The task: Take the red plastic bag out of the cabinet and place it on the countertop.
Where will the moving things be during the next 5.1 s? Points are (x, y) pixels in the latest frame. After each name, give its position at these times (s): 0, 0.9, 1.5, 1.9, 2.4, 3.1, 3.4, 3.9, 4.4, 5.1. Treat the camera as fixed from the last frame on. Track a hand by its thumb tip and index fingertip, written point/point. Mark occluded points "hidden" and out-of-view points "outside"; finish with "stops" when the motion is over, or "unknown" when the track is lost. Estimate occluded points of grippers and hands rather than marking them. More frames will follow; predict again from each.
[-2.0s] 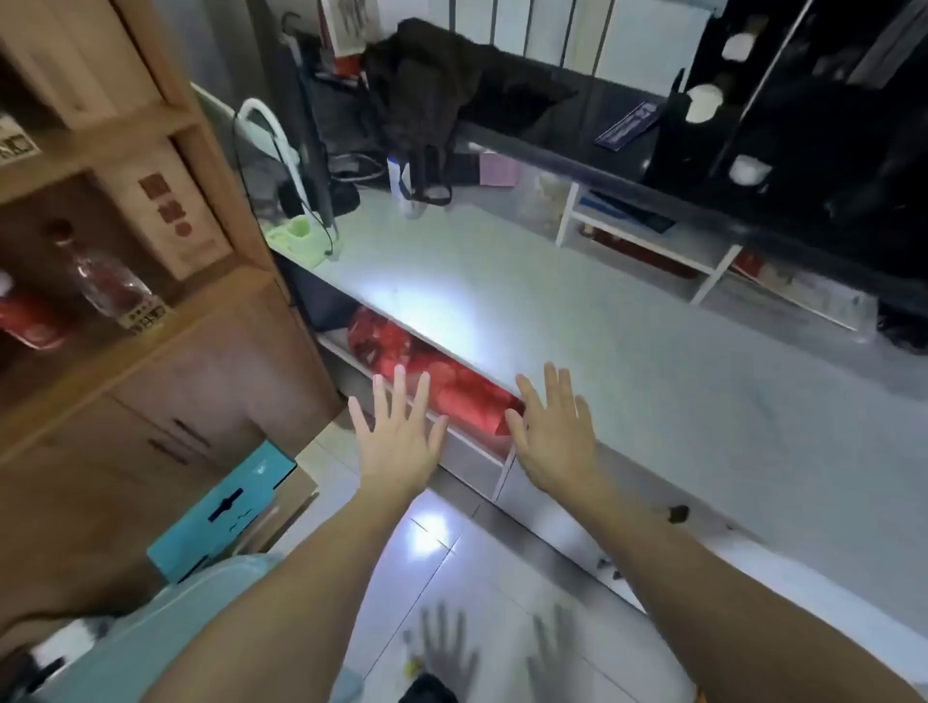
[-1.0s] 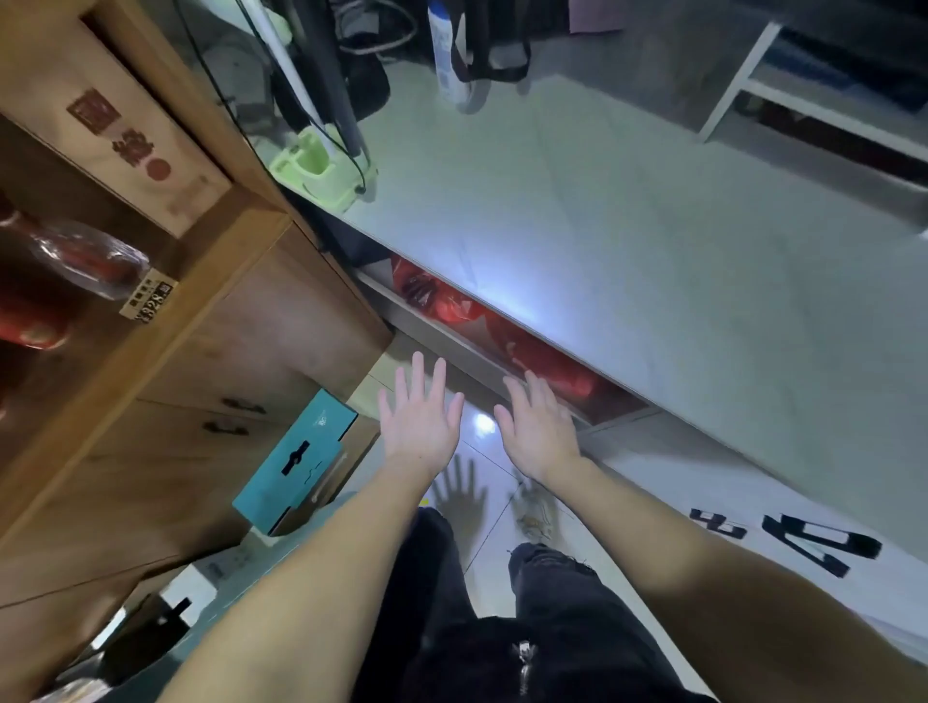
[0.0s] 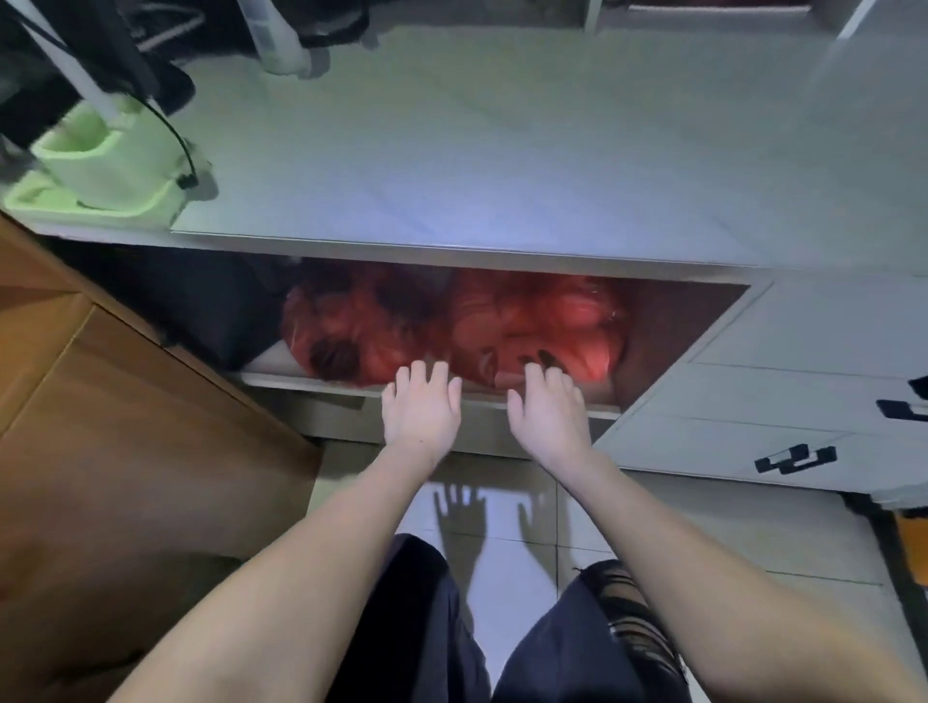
small knotted red plastic bag: (355, 330) (355, 330) (354, 326) (356, 327) (355, 337) (341, 347) (293, 409) (195, 487) hidden outside
large red plastic bag of cups: (534, 330) (534, 330) (525, 326) (526, 328) (526, 332) (503, 397) (520, 428) (746, 543) hidden outside
left hand: (452, 381)/(439, 377) (420, 353)/(409, 343) (376, 314)/(372, 289) (379, 309)/(377, 298) (387, 334)/(380, 316) (357, 353)/(346, 339) (339, 371)/(336, 375) (412, 398)/(406, 381) outside outside
right hand: (516, 395)/(530, 383) (530, 321)/(531, 300) (526, 343)/(527, 330) (532, 344)/(529, 328) (525, 379)/(524, 352) (517, 358)/(520, 361) (531, 390)/(524, 376) (758, 434)/(731, 409) unknown

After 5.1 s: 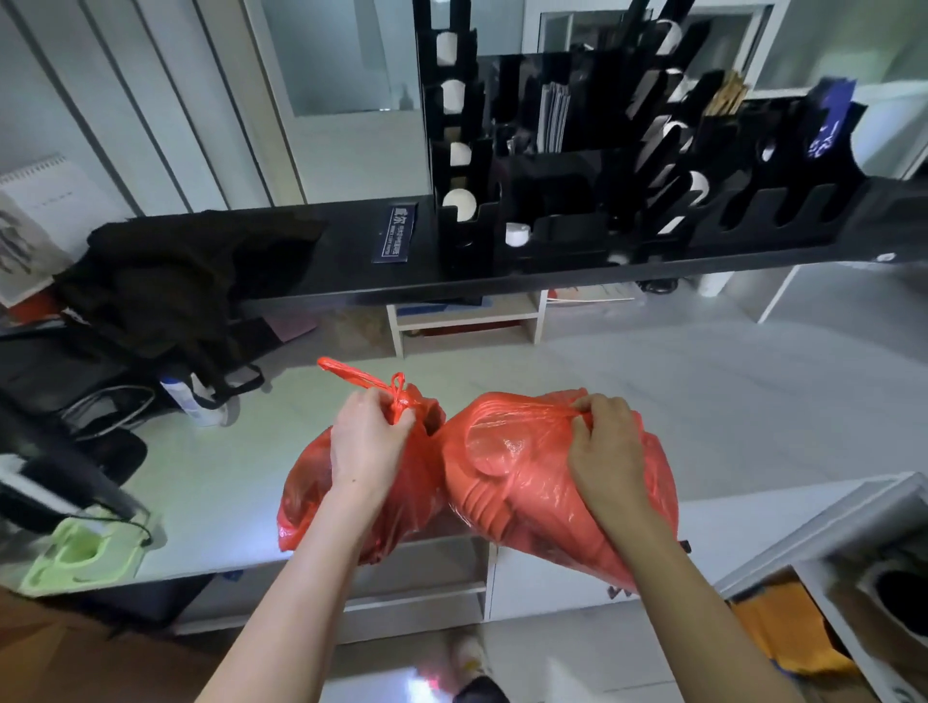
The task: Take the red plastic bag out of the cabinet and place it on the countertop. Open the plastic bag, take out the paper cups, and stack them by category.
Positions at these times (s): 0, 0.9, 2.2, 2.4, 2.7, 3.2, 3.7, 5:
small knotted red plastic bag: (360, 481) (371, 415) stops
large red plastic bag of cups: (554, 481) (524, 377) (527, 371) (527, 374) (530, 372) (534, 360) (533, 375) (547, 378)
left hand: (409, 406)/(399, 414) (426, 373)/(418, 369) (511, 373)/(510, 366) (513, 370)/(511, 366) (511, 371)/(511, 367) (504, 367)/(503, 371) (516, 367)/(512, 363) (537, 362)/(525, 374)
right hand: (586, 421)/(577, 410) (523, 365)/(512, 356) (528, 360)/(527, 356) (531, 365)/(529, 355) (543, 348)/(539, 348) (567, 293)/(561, 293) (544, 344)/(537, 310) (566, 364)/(558, 367)

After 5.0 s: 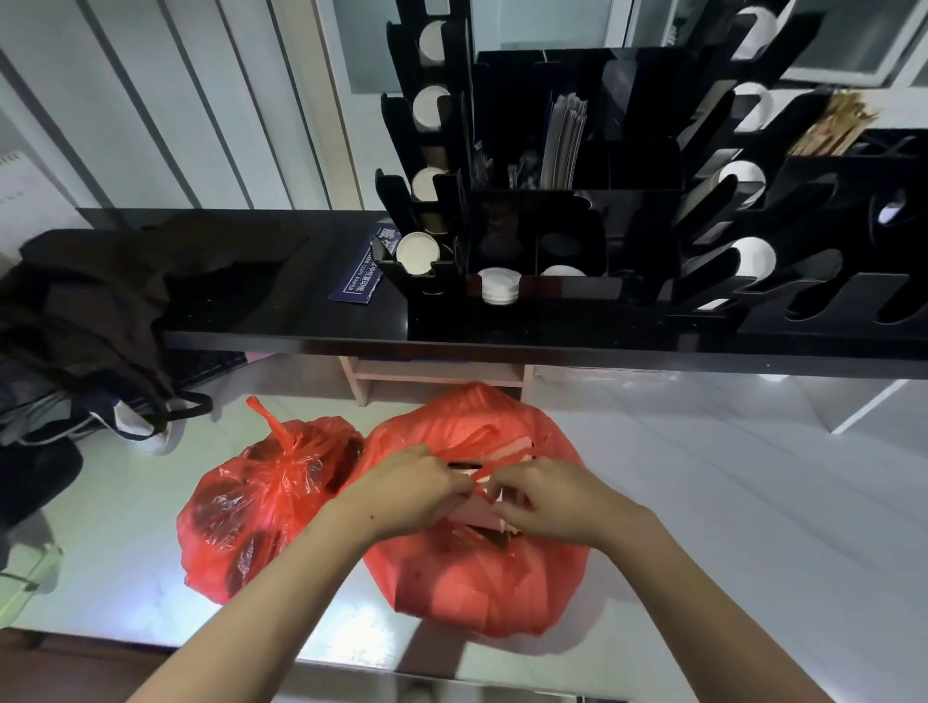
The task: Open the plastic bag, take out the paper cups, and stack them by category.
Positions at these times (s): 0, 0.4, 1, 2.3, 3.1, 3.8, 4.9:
stack of white paper cups: hidden (502, 501) (502, 501) (502, 501) (502, 501) (479, 446) (529, 441)
stack of white paper cups: hidden hidden hidden (524, 555) (524, 555) (489, 514) (610, 465)
left hand: (460, 492)/(450, 497) (392, 494)/(394, 470) (460, 513)/(471, 514) (385, 589)/(391, 444) (389, 420)/(371, 400) (451, 443)/(461, 422) (548, 463)/(534, 407)
right hand: (501, 501)/(494, 498) (575, 458)/(576, 460) (553, 487)/(533, 497) (581, 573)/(538, 458) (540, 512)/(530, 395) (538, 514)/(526, 458) (647, 447)/(652, 394)

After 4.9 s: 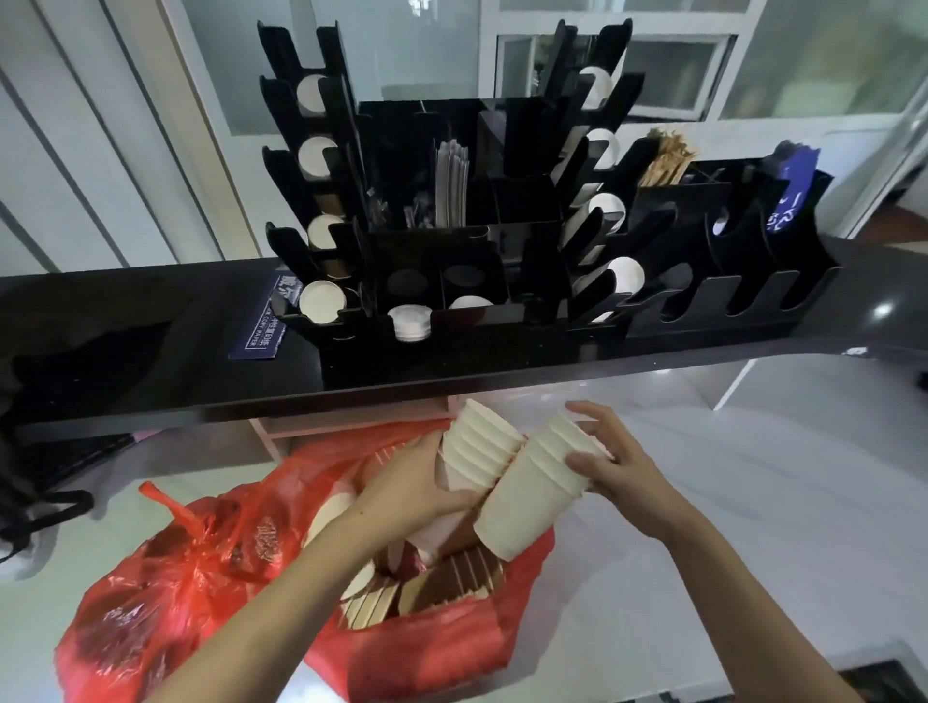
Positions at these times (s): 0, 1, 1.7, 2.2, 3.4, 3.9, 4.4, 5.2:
stack of white paper cups: (461, 475) (659, 468) (642, 471) (622, 470) stops
stack of white paper cups: (536, 488) (729, 456) (689, 465) (672, 459) stops
stack of white paper cups: (336, 536) (336, 536) (336, 536) (336, 536) (345, 536) (349, 543) (357, 546) (365, 540)
stack of white paper cups: (424, 634) (424, 634) (424, 634) (424, 634) (435, 631) (444, 644) (430, 654) (449, 524)
left hand: (483, 493)/(462, 439) (680, 460)/(628, 442) (650, 478)/(616, 459) (625, 444)/(630, 437) (345, 575)/(353, 519) (318, 578)/(323, 522) (324, 567)/(325, 522) (324, 531)/(343, 529)
right hand: (568, 461)/(564, 409) (717, 443)/(708, 420) (689, 465)/(694, 431) (669, 439)/(661, 421) (469, 636)/(445, 597) (494, 664)/(458, 604) (479, 678)/(444, 599) (455, 514)/(466, 468)

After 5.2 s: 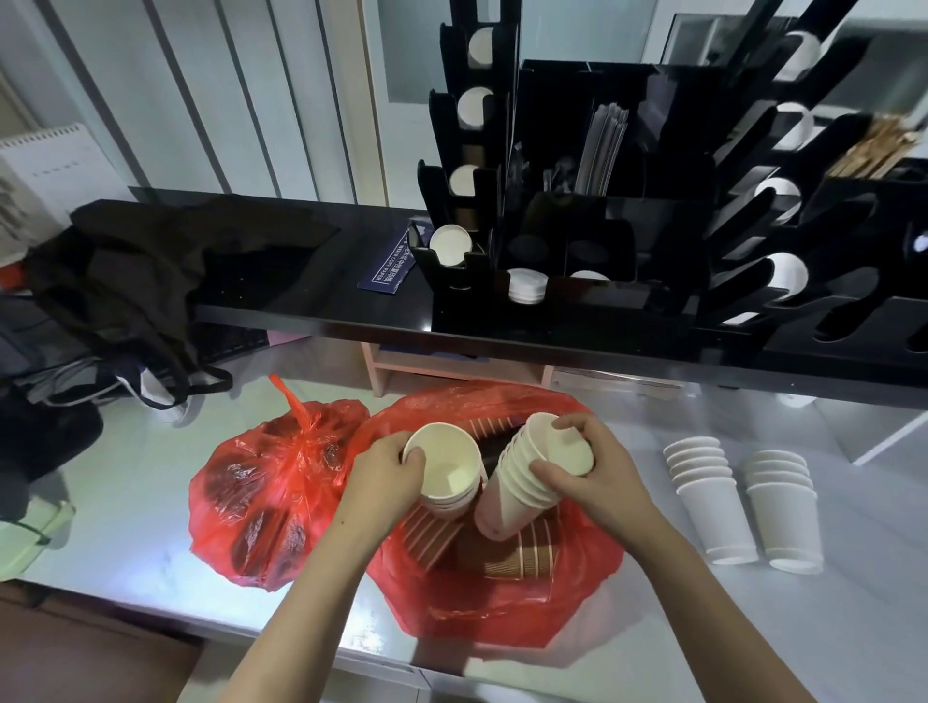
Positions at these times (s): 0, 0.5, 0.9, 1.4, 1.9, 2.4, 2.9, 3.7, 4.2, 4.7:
stack of white paper cups: (444, 470) (467, 457) (499, 430) (709, 441) (901, 517) (873, 525) (851, 513) (839, 508) stops
stack of white paper cups: (528, 475) (524, 465) (569, 443) (792, 462) outside outside (908, 529) stops
left hand: (410, 448)/(426, 453) (469, 480)/(451, 429) (508, 458)/(481, 398) (726, 441)/(677, 353) outside/(854, 431) (909, 517)/(836, 455) (874, 515)/(828, 457) (850, 483)/(832, 450) (672, 453)/(680, 441) (457, 483)/(464, 474)
right hand: (535, 467)/(554, 429) (516, 480)/(558, 406) (563, 446)/(601, 393) (792, 437)/(844, 388) outside outside (912, 505)/(926, 486) outside/(924, 461) (713, 446)/(704, 432) (528, 472)/(517, 459)

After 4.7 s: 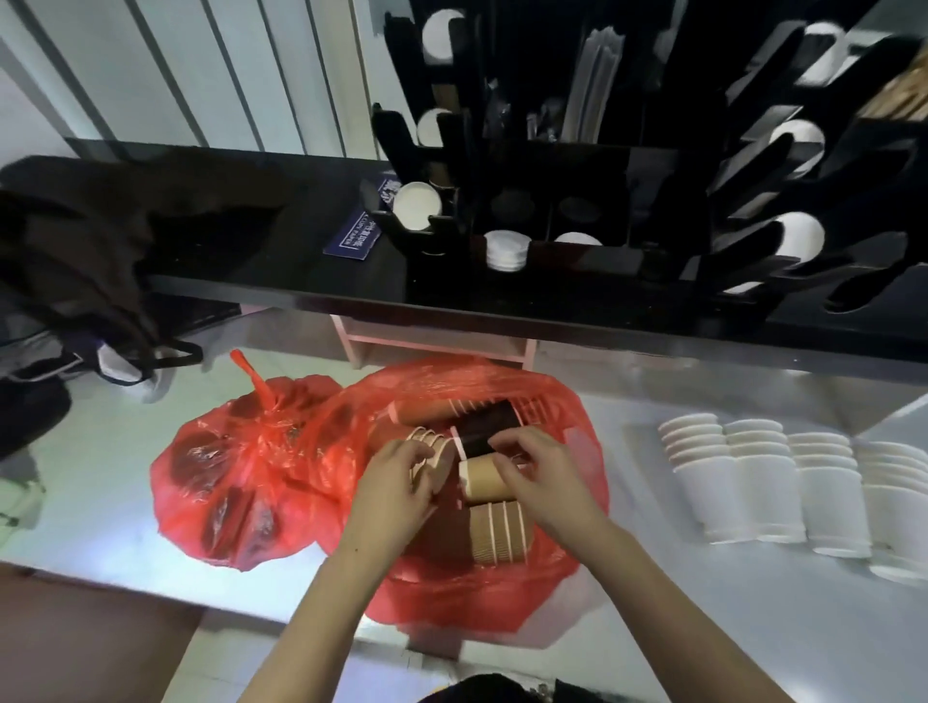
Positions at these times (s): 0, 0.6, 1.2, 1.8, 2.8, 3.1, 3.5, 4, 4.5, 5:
stack of brown paper cups: (400, 507) (395, 504) (393, 513) (398, 518) (720, 511) (803, 642) (802, 660) (797, 649) stops
stack of brown paper cups: (431, 454) (412, 459) (405, 462) (464, 456) (830, 523) (905, 653) (875, 656) (880, 660) (886, 657) (874, 657)
left hand: (425, 469)/(433, 460) (359, 493)/(391, 469) (378, 526)/(395, 475) (385, 529)/(403, 488) (758, 530)/(695, 425) (846, 617)/(764, 545) (844, 652)/(724, 549) (809, 620)/(718, 552) (793, 614)/(700, 555) (771, 568)/(715, 528)
right hand: (501, 459)/(489, 445) (431, 496)/(413, 430) (420, 503)/(406, 429) (470, 494)/(480, 412) (889, 470)/(840, 453) (924, 571)/(890, 567) (844, 622)/(879, 577) (849, 615)/(864, 568) (858, 617)/(878, 592) (862, 572)/(860, 547)

